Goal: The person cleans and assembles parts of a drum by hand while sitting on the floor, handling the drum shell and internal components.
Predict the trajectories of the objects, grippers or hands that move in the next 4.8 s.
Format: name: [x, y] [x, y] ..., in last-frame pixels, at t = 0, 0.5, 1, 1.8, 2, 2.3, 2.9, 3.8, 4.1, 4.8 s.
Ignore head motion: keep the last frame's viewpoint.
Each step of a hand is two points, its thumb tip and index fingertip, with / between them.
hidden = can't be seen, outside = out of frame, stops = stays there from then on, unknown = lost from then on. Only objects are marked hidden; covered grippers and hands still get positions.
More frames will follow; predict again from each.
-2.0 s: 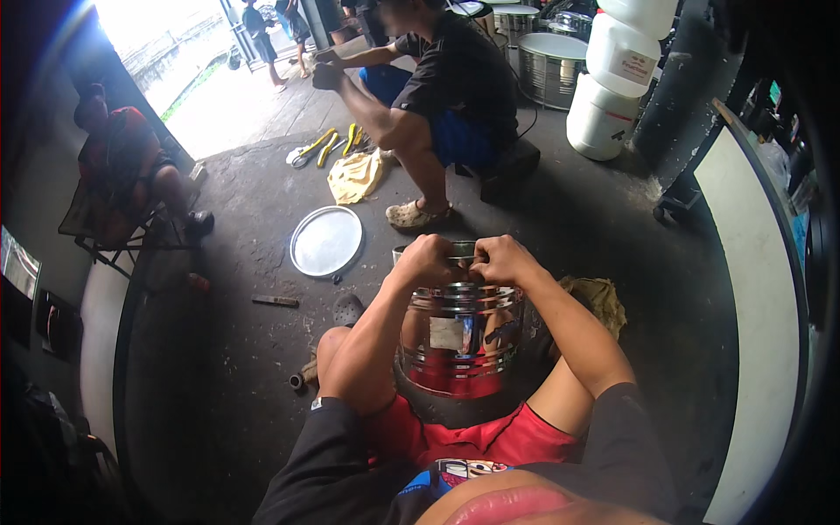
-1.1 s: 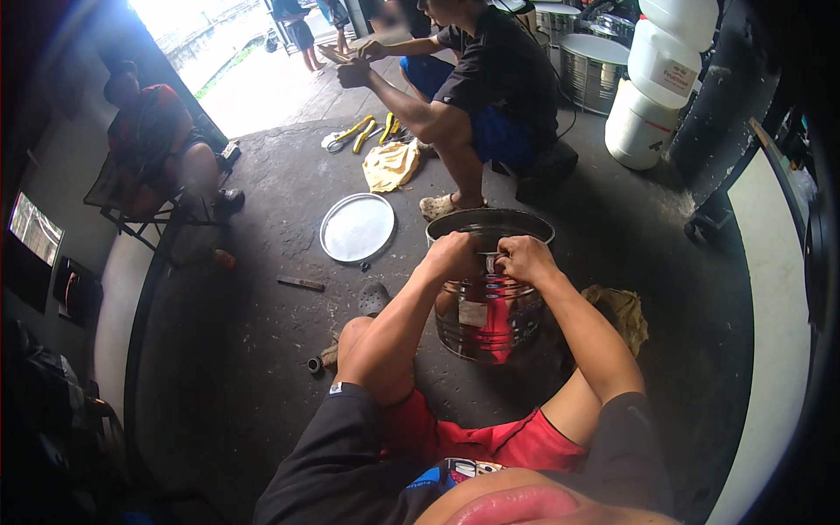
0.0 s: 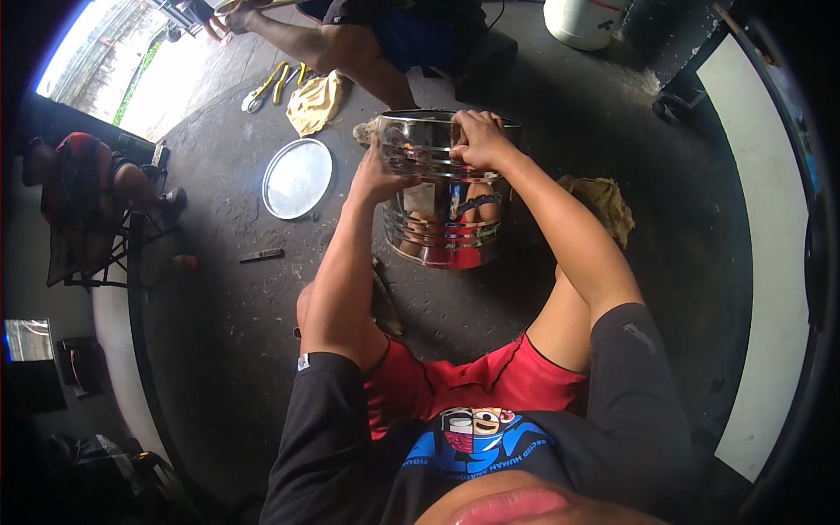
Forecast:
left hand: [419, 177]/[376, 129] [415, 161]/[392, 115] [412, 159]/[394, 126] [415, 158]/[382, 128] [421, 165]/[386, 128] [425, 166]/[389, 127] [425, 159]/[394, 128] [432, 164]/[400, 126] [435, 162]/[407, 125] [439, 163]/[408, 122]
right hand: [450, 153]/[453, 125] [450, 160]/[453, 127] [450, 158]/[451, 124] [450, 159]/[451, 125] [451, 161]/[452, 128] [455, 161]/[457, 130] [456, 161]/[462, 135] [464, 162]/[471, 140] [468, 162]/[474, 139] [462, 161]/[468, 131]

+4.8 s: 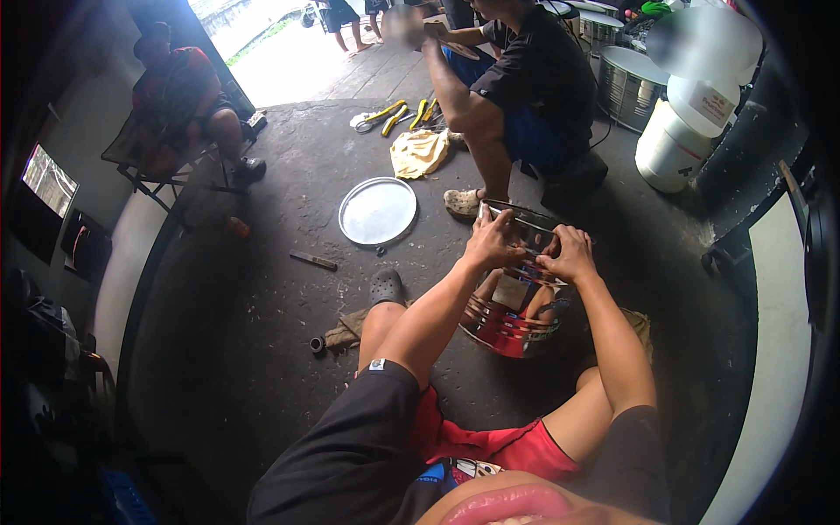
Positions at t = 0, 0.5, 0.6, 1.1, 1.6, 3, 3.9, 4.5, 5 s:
left hand: [522, 255]/[510, 209] [522, 254]/[510, 209] [523, 257]/[511, 210] [522, 252]/[509, 209] [516, 246]/[502, 206] [522, 237]/[510, 244] [534, 246]/[532, 251] [535, 262]/[542, 255] [536, 256]/[544, 248]
right hand: [541, 261]/[555, 237] [542, 259]/[557, 242] [543, 259]/[558, 242] [540, 258]/[556, 239] [533, 257]/[549, 235] [531, 242]/[543, 223] [539, 248]/[552, 226] [541, 253]/[554, 229] [549, 261]/[553, 246]

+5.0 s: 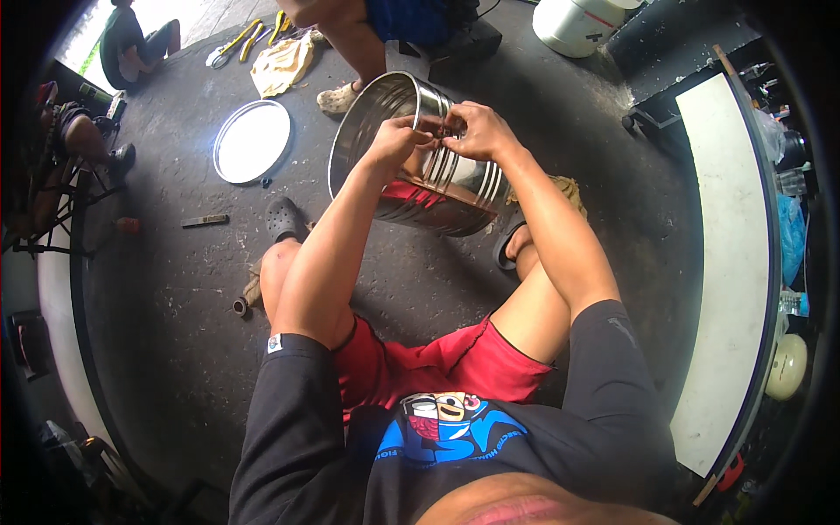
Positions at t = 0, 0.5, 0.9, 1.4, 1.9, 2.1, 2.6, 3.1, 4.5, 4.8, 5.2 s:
left hand: [431, 138]/[439, 127] [427, 139]/[434, 132] [432, 146]/[438, 136] [427, 139]/[431, 133] [432, 142]/[434, 136] [437, 141]/[438, 138] [431, 139]/[429, 137] [427, 139]/[426, 134] [427, 141]/[427, 138] stops
right hand: [448, 140]/[450, 123] [441, 134]/[441, 131] [449, 136]/[447, 132] [437, 135]/[438, 132] [445, 140]/[443, 136] [451, 143]/[449, 140] [446, 140]/[441, 135] [437, 139]/[434, 136] [432, 140]/[432, 139] [433, 150]/[431, 149] [433, 141]/[433, 139]

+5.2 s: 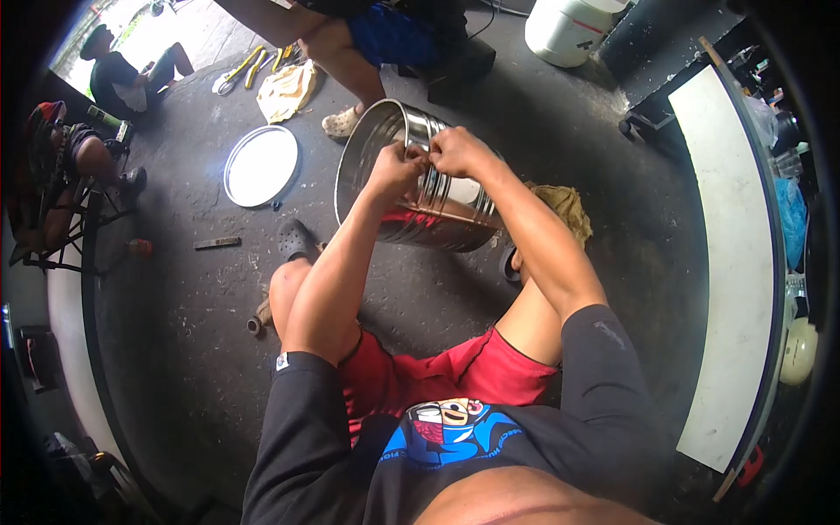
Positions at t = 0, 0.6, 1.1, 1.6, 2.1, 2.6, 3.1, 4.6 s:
shiny ribbed metal drum shell: [420, 179] [420, 178] [415, 179] [412, 184] [425, 185] [440, 187] [433, 192] [428, 191]
left hand: [425, 160]/[421, 159] [423, 160]/[420, 156] [417, 162]/[412, 160] [413, 159]/[383, 133] [422, 166]/[418, 134] [416, 151]/[388, 139] [404, 151]/[404, 147] [426, 158]/[420, 160]
right hand: [432, 159]/[432, 158] [431, 157]/[433, 157] [425, 158]/[427, 157] [439, 149]/[439, 148] [431, 138]/[429, 107] [445, 142]/[457, 144] [423, 165]/[427, 165] [442, 167]/[442, 161]

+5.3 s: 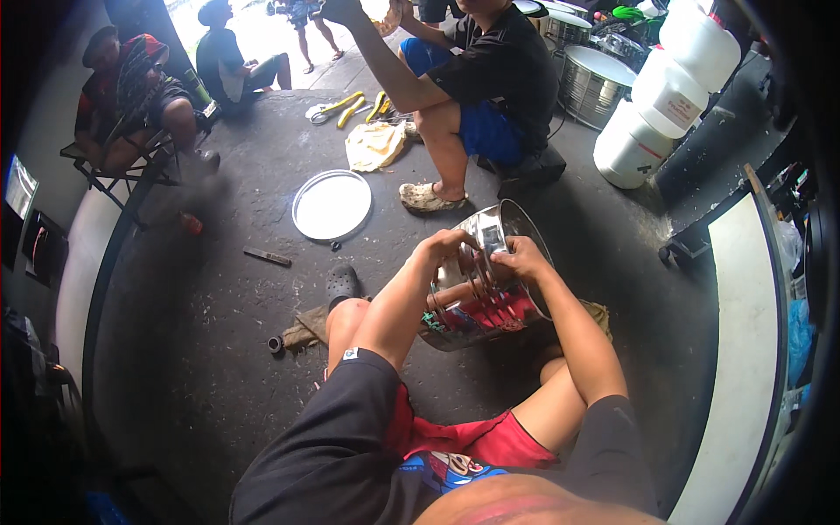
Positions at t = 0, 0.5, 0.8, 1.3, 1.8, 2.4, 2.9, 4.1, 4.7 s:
left hand: [475, 248]/[466, 255] [481, 255]/[471, 258] [477, 239]/[466, 238] [473, 220]/[461, 219] [430, 200]/[429, 197] [431, 195]/[424, 192] [460, 228]/[464, 214] [477, 237]/[477, 231] [448, 209]/[451, 202]
right hand: [491, 257]/[491, 254] [492, 259]/[494, 256] [508, 249]/[516, 226] [514, 242]/[513, 218] [513, 242]/[517, 216] [506, 246]/[507, 223] [520, 259]/[515, 236] [524, 251]/[519, 230] [518, 250]/[511, 235]

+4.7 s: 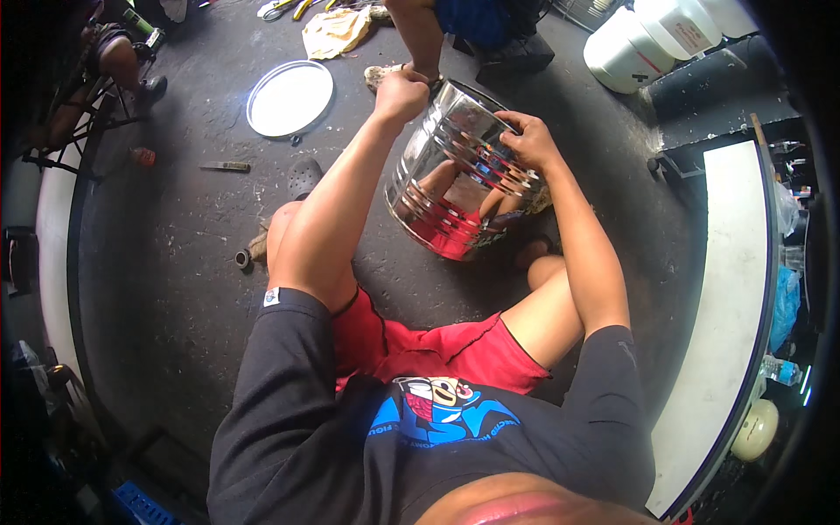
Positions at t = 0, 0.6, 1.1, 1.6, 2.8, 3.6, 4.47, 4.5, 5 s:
shiny ribbed metal drum shell: [467, 171] [465, 168] [463, 168] [460, 167] [460, 164] [467, 177] [474, 186] stops
left hand: [418, 87]/[422, 80] [440, 115]/[445, 105] [456, 151]/[439, 138] [428, 102]/[428, 112] [393, 71]/[399, 91] [424, 83]/[416, 99] [400, 76]/[388, 73] [401, 76]/[389, 73] [399, 75]/[385, 80]
right hand: [500, 133]/[492, 117] [492, 132]/[486, 114] [489, 130]/[486, 119] [443, 161]/[448, 134] [404, 215]/[402, 203] [475, 197]/[475, 186] [514, 142]/[512, 130] [513, 141]/[512, 130] [496, 138]/[505, 137]

